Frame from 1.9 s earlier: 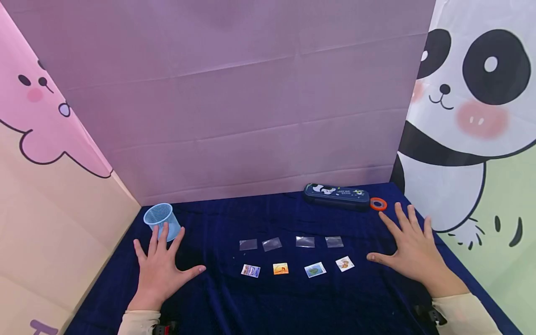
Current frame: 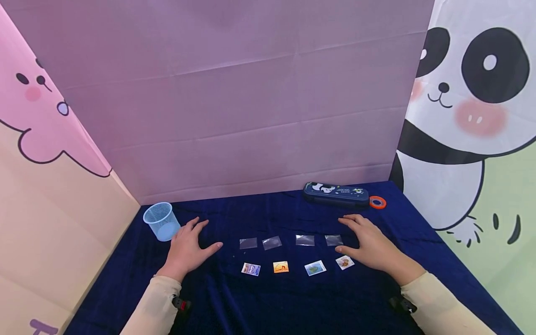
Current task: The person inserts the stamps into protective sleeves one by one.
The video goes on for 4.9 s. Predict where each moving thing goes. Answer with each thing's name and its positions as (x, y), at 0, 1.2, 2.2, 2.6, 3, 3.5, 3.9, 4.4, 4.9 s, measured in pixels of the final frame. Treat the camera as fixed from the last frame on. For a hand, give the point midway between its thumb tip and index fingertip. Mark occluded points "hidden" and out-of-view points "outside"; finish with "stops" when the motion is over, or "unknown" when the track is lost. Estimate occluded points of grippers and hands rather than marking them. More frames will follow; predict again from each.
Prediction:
clear plastic sleeve: (248, 243) (248, 243) (244, 244) (231, 235) (227, 225) (221, 221) (213, 216) (208, 213) (208, 213)
left hand: (227, 230) (249, 232) (249, 240) (241, 229) (235, 222) (228, 215) (219, 211) (214, 209) (214, 209)
right hand: (345, 231) (315, 246) (298, 242) (286, 245) (280, 247) (272, 253) (265, 258) (265, 266) (266, 267)

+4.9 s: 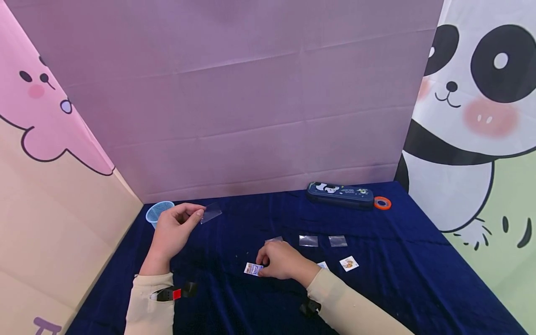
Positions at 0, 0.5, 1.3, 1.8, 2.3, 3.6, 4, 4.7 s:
purple and blue stamp: (253, 269) (254, 270) (258, 246) (264, 235) (268, 227) (271, 215) stops
clear plastic sleeve: (211, 213) (210, 210) (212, 213) (215, 211) (221, 210) (246, 219) (249, 219) (252, 218)
left hand: (217, 209) (217, 208) (218, 209) (222, 208) (227, 207) (252, 217) (255, 218) (257, 217)
right hand: (269, 267) (271, 264) (274, 241) (278, 229) (281, 218) (288, 209) stops

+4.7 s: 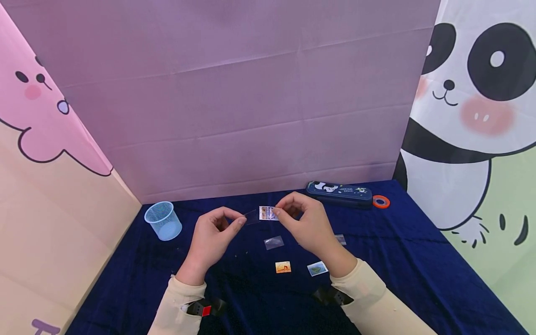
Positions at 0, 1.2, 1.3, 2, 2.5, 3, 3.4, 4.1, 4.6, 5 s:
purple and blue stamp: (269, 213) (265, 218) (265, 218) (262, 220) (261, 220) (259, 221) (258, 222) stops
right hand: (285, 208) (282, 212) (281, 212) (280, 214) (281, 214) (280, 215) (278, 218) (278, 222) stops

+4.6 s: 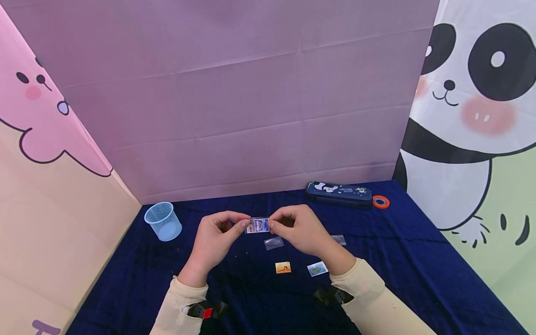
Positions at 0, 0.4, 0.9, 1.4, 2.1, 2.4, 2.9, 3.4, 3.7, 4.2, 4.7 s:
purple and blue stamp: (258, 225) (258, 226) (257, 225) (250, 220) (244, 221) (242, 222) (240, 227) (241, 232) (242, 235) (242, 240) (242, 243)
clear plastic sleeve: (257, 225) (257, 225) (257, 224) (250, 219) (244, 220) (242, 222) (240, 227) (241, 231) (242, 234) (242, 239) (242, 242)
left hand: (260, 219) (260, 219) (259, 218) (251, 215) (246, 216) (244, 217) (243, 221) (244, 225) (244, 228) (246, 233) (246, 237)
right hand: (279, 223) (279, 223) (279, 222) (286, 229) (292, 239) (293, 241) (292, 247) (293, 255) (293, 257) (294, 261) (295, 263)

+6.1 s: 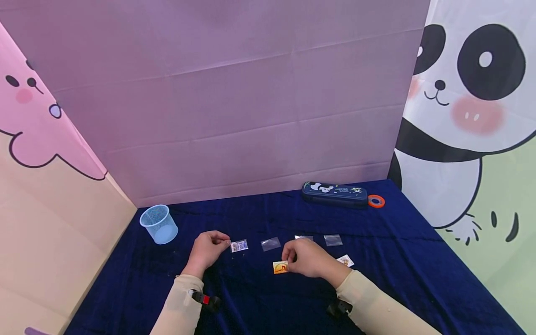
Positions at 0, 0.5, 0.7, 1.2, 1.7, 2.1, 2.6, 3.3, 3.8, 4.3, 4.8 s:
orange stamp: (281, 267) (283, 254) (285, 246) (294, 232) (303, 223) (310, 217) (312, 217) (310, 217) (305, 218) (303, 216) (301, 215)
clear plastic sleeve: (271, 244) (271, 244) (271, 244) (271, 244) (271, 244) (271, 244) (270, 243) (270, 241) (269, 232) (262, 224) (260, 220)
left hand: (241, 238) (246, 235) (248, 236) (261, 235) (271, 235) (275, 237) (277, 241) (277, 237) (275, 229) (268, 222) (265, 219)
right hand: (295, 262) (298, 250) (299, 242) (306, 229) (316, 220) (322, 214) (324, 213) (322, 214) (317, 214) (315, 213) (313, 212)

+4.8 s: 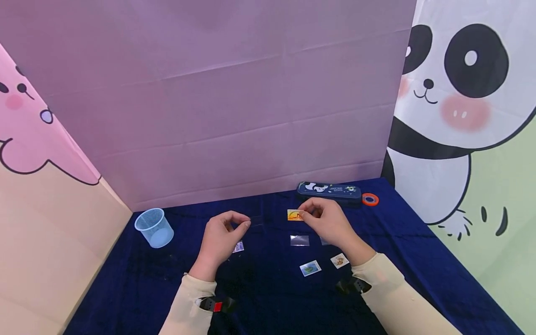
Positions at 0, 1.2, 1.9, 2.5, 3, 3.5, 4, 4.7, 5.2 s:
orange stamp: (296, 215) (282, 216) (279, 217) (277, 220) (277, 221) (276, 223) (276, 224) stops
right hand: (308, 211) (296, 211) (293, 212) (291, 215) (291, 217) (289, 218) stops

